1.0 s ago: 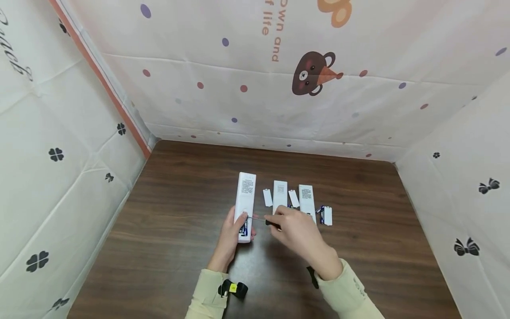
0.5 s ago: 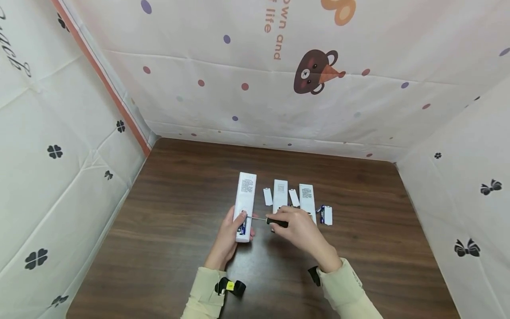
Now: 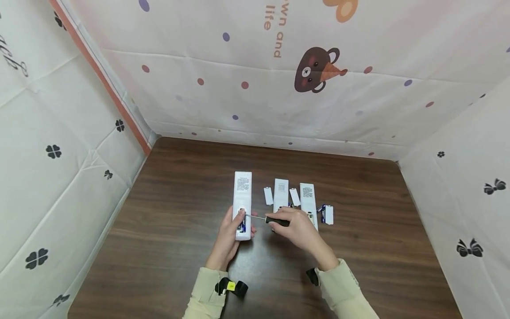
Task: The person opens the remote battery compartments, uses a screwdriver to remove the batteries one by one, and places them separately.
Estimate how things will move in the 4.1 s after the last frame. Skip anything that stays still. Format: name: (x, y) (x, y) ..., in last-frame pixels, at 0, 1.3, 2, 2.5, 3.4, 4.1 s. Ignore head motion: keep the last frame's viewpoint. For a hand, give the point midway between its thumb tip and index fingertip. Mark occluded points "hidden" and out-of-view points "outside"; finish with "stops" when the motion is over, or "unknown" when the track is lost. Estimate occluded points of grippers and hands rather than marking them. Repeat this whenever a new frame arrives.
white remote control: (242, 205) (260, 185) (267, 182) (266, 182) (255, 187) (257, 197)
black-handled screwdriver: (269, 220) (307, 225) (308, 229) (307, 231) (308, 231) (330, 224)
blue battery: (239, 226) hidden hidden hidden (269, 211) (269, 211)
blue battery: (243, 226) hidden hidden (273, 198) stops
left hand: (244, 209) (260, 194) (267, 192) (266, 192) (256, 194) (254, 198)
right hand: (269, 221) (306, 225) (309, 229) (307, 231) (309, 231) (334, 223)

